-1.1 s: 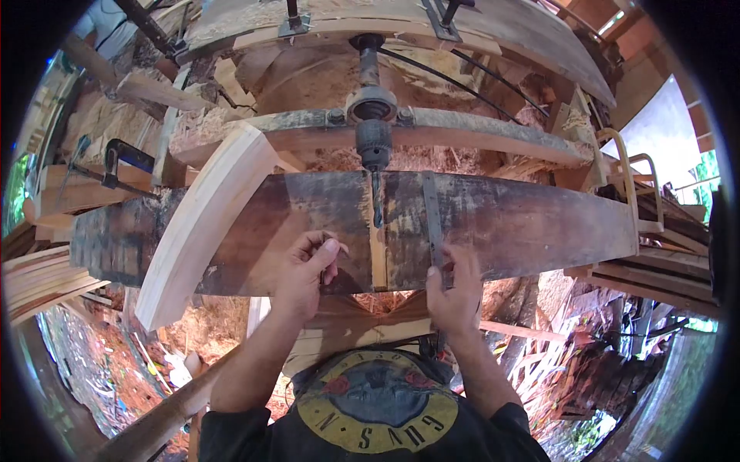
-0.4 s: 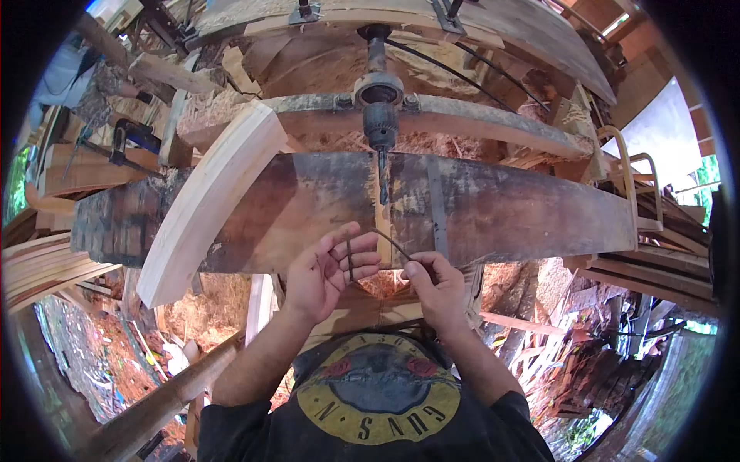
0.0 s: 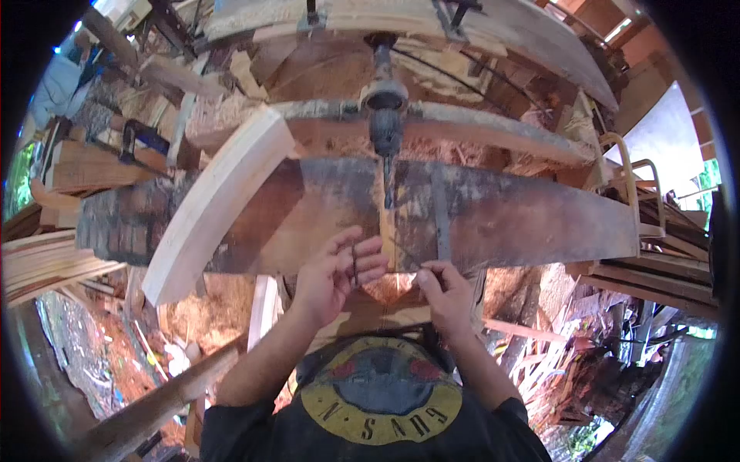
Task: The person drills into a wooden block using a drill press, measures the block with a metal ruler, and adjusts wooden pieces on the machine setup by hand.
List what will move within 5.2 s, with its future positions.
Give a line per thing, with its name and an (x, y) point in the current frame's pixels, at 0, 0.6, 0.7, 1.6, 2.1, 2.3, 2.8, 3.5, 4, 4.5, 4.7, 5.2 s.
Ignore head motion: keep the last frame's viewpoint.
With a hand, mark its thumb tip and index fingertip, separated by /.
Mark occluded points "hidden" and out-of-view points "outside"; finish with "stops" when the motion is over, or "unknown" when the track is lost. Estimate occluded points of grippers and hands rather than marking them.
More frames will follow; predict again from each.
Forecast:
metal ruler: (444, 238) (444, 238) (444, 238) (442, 244) (446, 242) (447, 247) (416, 253) (411, 259) (401, 268) (401, 278) (399, 277) (396, 274)
dark metal nail: (355, 264) (378, 287) (378, 289) (328, 235) (335, 216) (335, 219) (331, 217) hidden hidden hidden hidden hidden
thin metal rod: (406, 253) (390, 285) (390, 287) hidden hidden hidden hidden hidden hidden hidden hidden hidden
left hand: (347, 253)/(358, 230) (383, 291)/(390, 283) (381, 292)/(388, 283) (340, 246)/(334, 238) (338, 214)/(336, 210) (337, 218)/(333, 213) (336, 217)/(332, 213) (325, 226)/(329, 224) (396, 244)/(390, 242) (359, 203)/(365, 221) (353, 201)/(361, 221) (345, 202)/(362, 219)
right hand: (421, 274)/(419, 271) (393, 294)/(393, 282) (396, 296)/(395, 285) (448, 272)/(453, 262) (439, 276)/(442, 252) (445, 282)/(441, 258) (421, 272)/(422, 260) (415, 281)/(418, 270) (406, 292)/(408, 279) (409, 297)/(407, 284) stops

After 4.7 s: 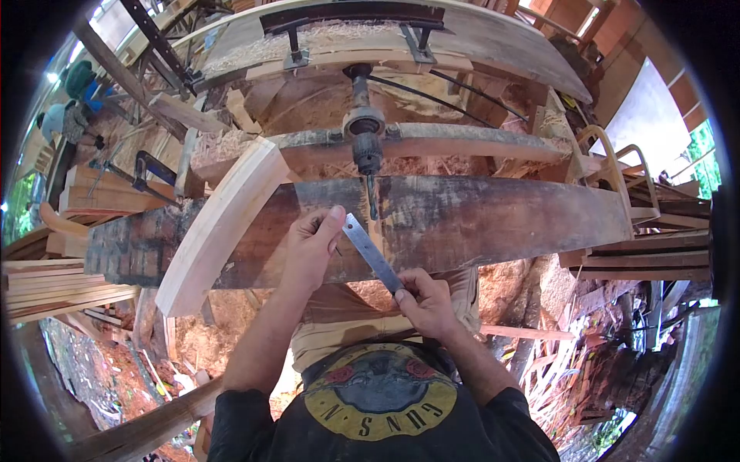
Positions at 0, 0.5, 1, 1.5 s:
metal ruler: (388, 277) (387, 277) (386, 277) (370, 267)
right hand: (398, 292)/(394, 282) (397, 293)/(395, 283) (395, 289)/(392, 264) (370, 268)/(367, 255)

